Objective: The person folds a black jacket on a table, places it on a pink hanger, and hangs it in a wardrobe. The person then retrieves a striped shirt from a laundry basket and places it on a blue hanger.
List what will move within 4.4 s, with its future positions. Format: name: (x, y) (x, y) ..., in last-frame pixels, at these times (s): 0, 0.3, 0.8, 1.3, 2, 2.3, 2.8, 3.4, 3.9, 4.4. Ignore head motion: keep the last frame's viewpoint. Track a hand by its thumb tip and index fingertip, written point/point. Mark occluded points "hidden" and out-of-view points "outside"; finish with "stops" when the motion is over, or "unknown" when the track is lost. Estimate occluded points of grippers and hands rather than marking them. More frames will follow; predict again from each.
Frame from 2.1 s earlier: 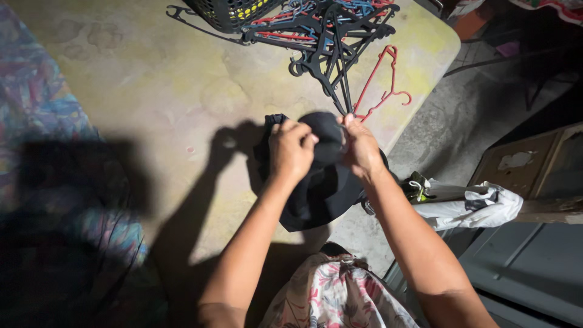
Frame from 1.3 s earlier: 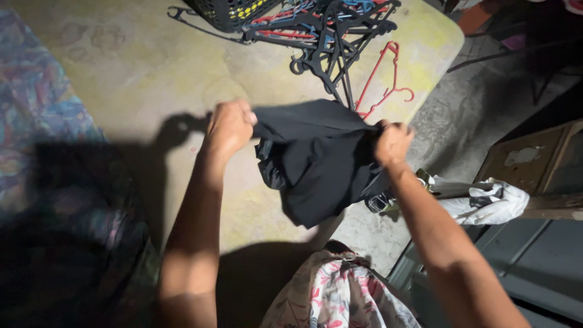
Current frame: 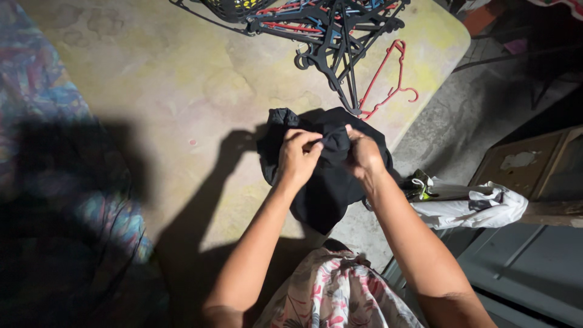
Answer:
left hand: (319, 144)/(318, 136) (321, 144)/(317, 138) (315, 146)/(314, 141) (327, 151)/(325, 143) (309, 134)/(308, 131) (318, 143)/(318, 138) (310, 144)/(311, 129) (302, 129)/(304, 124) (318, 136)/(313, 129) (314, 155)/(313, 142)
right hand: (347, 126)/(341, 133) (346, 126)/(347, 122) (371, 123)/(366, 124) (354, 123)/(349, 125) (339, 133)/(347, 125) (346, 133)/(345, 131) (345, 126)/(343, 128) (350, 134)/(342, 133) (345, 131)/(342, 138) (353, 129)/(347, 134)

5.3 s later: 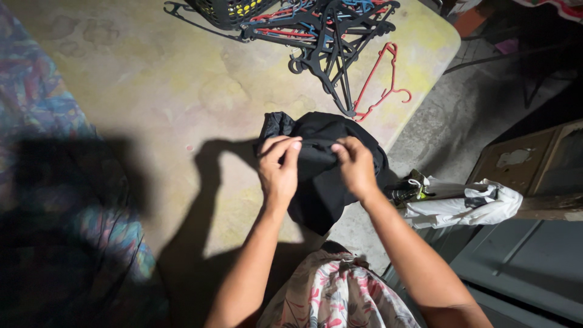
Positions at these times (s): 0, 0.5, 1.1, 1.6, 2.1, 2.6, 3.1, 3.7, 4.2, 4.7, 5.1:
black jacket: (321, 171) (323, 172) (323, 172) (316, 172) (321, 171) (322, 171) (305, 153) (305, 159) (301, 168) (307, 89) (298, 129)
left hand: (297, 144)/(298, 140) (305, 141)/(298, 140) (295, 144)/(297, 125) (289, 139)/(290, 123) (303, 137)/(316, 127) (322, 146)/(315, 130) (156, 62)/(153, 46) (297, 134)/(288, 107) (275, 144)/(255, 146) (258, 106)/(258, 98) (231, 143)/(223, 139)
right hand: (335, 146)/(335, 146) (338, 120)/(334, 126) (349, 112)/(343, 120) (340, 163)/(331, 146) (347, 126)/(332, 116) (348, 122)/(346, 118) (355, 121)/(363, 108) (342, 155)/(352, 138) (339, 181)/(347, 167) (365, 134)/(368, 119) (341, 144)/(348, 140)

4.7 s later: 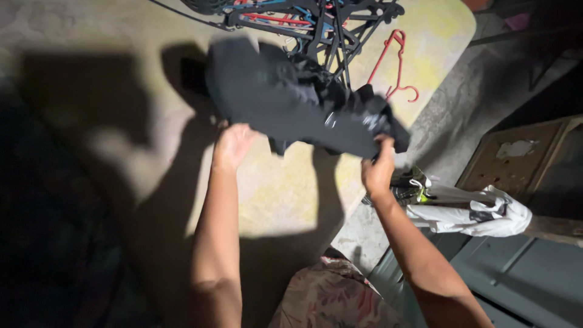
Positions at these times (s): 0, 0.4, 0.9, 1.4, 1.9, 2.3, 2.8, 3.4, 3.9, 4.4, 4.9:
black jacket: (305, 105) (295, 143) (306, 140) (297, 162) (295, 161) (293, 178) (299, 187) (302, 189) (303, 196) (322, 193) (320, 197)
left hand: (249, 123)/(248, 113) (219, 158)/(210, 155) (299, 122)/(275, 117) (283, 157)/(286, 152) (282, 173)/(265, 170) (264, 194)/(274, 176) (234, 145)/(216, 131) (224, 162)/(238, 158) (276, 154)/(290, 152) (325, 206)/(310, 188) (306, 176)/(327, 179)
right hand: (371, 157)/(375, 141) (342, 161)/(350, 156) (314, 182)/(309, 175) (323, 161)/(325, 159) (290, 213)/(286, 206) (329, 203)/(313, 167) (340, 155)/(338, 161) (374, 150)/(373, 153) (332, 187)/(322, 179) (347, 159)/(335, 162) (338, 162)/(332, 162)

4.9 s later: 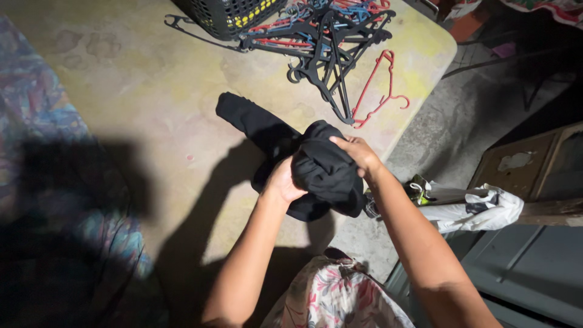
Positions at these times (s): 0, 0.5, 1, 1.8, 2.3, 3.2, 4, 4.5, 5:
black jacket: (317, 169) (314, 170) (315, 170) (316, 171) (316, 181) (324, 184) (314, 195) (335, 189) (319, 179)
left hand: (303, 147)/(321, 148) (297, 132)/(315, 133) (307, 136)/(302, 133) (308, 127)/(312, 125) (313, 139)/(314, 138) (321, 163)/(324, 154) (330, 189)/(322, 186) (341, 171)/(338, 160) (319, 129)/(314, 132)
right hand: (332, 139)/(328, 143) (329, 151)/(335, 149) (346, 131)/(337, 132) (353, 128)/(349, 136) (329, 152)/(334, 153) (349, 127)/(339, 134) (341, 152)/(344, 157) (357, 134)/(358, 147) (341, 184)/(351, 166)

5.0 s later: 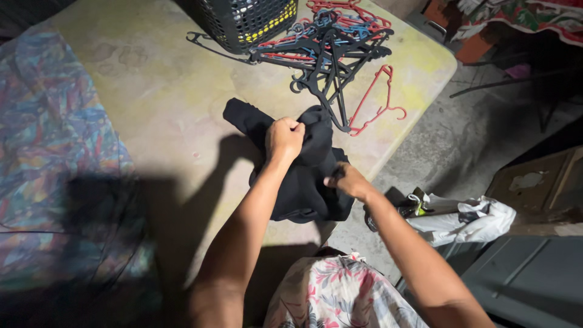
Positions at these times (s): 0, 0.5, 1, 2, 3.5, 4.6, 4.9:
black jacket: (305, 173) (300, 163) (306, 175) (307, 179) (304, 184) (308, 186) (308, 181)
left hand: (302, 123)/(298, 126) (275, 87)/(280, 88) (306, 133)/(308, 137) (310, 151)/(296, 146) (299, 142)/(292, 137) (292, 138)/(303, 134) (288, 136)/(297, 135)
right hand: (328, 181)/(339, 165) (344, 162)/(348, 160) (326, 137)/(327, 140) (333, 129)/(323, 133) (340, 135)/(329, 139) (322, 153)/(330, 144) (346, 135)/(339, 136)

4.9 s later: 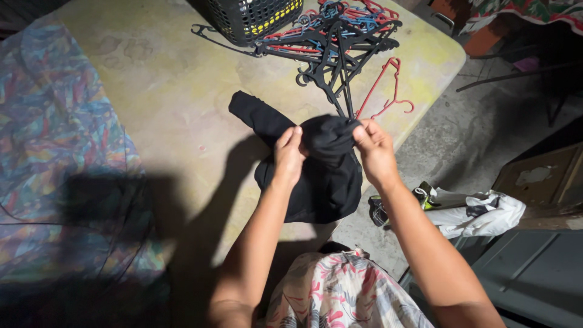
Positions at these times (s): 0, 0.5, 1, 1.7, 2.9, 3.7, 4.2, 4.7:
left hand: (296, 128)/(305, 128) (299, 137)/(306, 137) (326, 150)/(321, 142) (316, 132)/(314, 133) (314, 101)/(310, 98) (291, 126)/(296, 128) (309, 123)/(310, 133) (288, 130)/(295, 130)
right hand: (357, 127)/(349, 128) (353, 127)/(342, 127) (348, 130)/(341, 129) (348, 131)/(342, 130) (326, 126)/(326, 125) (342, 125)/(343, 123) (320, 144)/(329, 126) (424, 81)/(423, 83)

